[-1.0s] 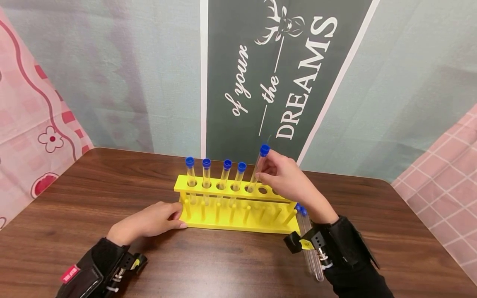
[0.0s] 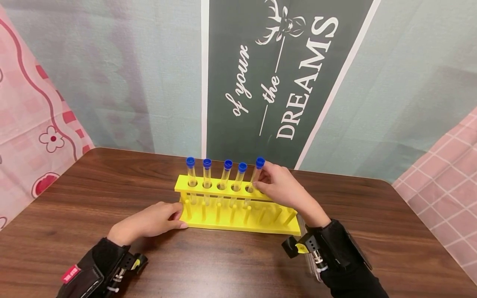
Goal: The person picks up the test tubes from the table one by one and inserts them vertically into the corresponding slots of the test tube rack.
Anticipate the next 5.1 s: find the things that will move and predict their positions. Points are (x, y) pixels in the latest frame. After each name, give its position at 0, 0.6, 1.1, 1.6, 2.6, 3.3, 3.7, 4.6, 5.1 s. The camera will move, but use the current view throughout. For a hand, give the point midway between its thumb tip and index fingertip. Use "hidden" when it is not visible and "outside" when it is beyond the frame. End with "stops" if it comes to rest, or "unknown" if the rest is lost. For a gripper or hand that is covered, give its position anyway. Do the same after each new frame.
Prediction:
right hand: (259, 184) (259, 186) (259, 187) (259, 189) (265, 191) (276, 199) (287, 203) (307, 204) (312, 208)

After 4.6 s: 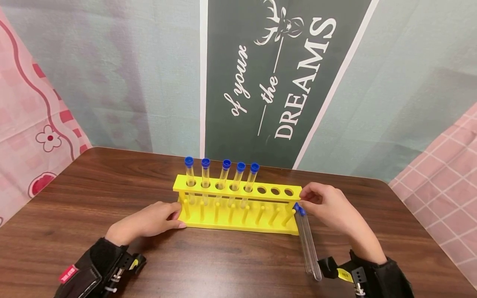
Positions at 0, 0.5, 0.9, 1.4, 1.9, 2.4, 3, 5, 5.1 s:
right hand: (305, 204) (309, 208) (312, 209) (313, 212) (314, 216) (313, 221) (313, 225) (314, 228) (315, 228)

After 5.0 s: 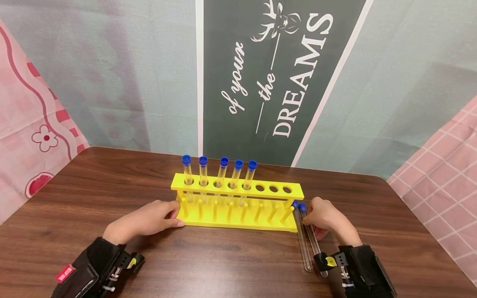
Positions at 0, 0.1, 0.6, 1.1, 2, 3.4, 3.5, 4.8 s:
clear test tube with blue cap: (313, 239) (313, 239) (315, 238) (319, 235) (318, 227) (294, 224) (292, 224) (283, 215)
right hand: (313, 225) (313, 225) (316, 223) (321, 218) (319, 210) (298, 211) (297, 212) (294, 212)

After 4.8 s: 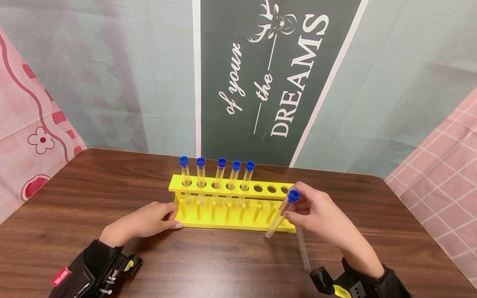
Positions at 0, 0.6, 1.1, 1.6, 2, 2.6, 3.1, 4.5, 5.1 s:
clear test tube with blue cap: (281, 215) (280, 216) (278, 216) (276, 214) (277, 209) (280, 196) (277, 188) (274, 162) (269, 161)
right hand: (292, 213) (290, 214) (289, 214) (286, 212) (287, 205) (288, 191) (286, 181) (284, 154) (278, 152)

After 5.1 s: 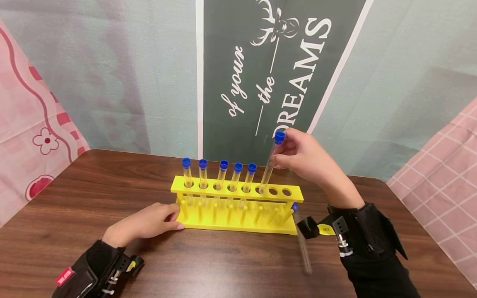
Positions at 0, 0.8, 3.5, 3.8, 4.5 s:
clear test tube with blue cap: (271, 163) (267, 173) (259, 185) stops
right hand: (280, 154) (276, 164) (269, 181) (270, 182) (275, 185)

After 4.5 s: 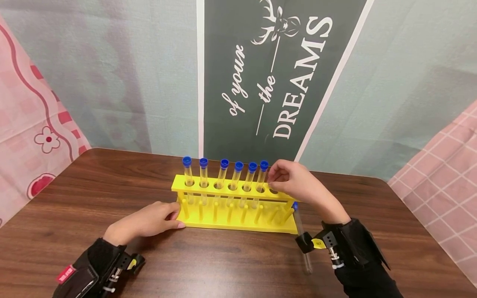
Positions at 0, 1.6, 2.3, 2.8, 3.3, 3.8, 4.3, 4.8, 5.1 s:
right hand: (276, 184) (298, 207) (306, 212) (309, 216) (308, 219) (306, 222) stops

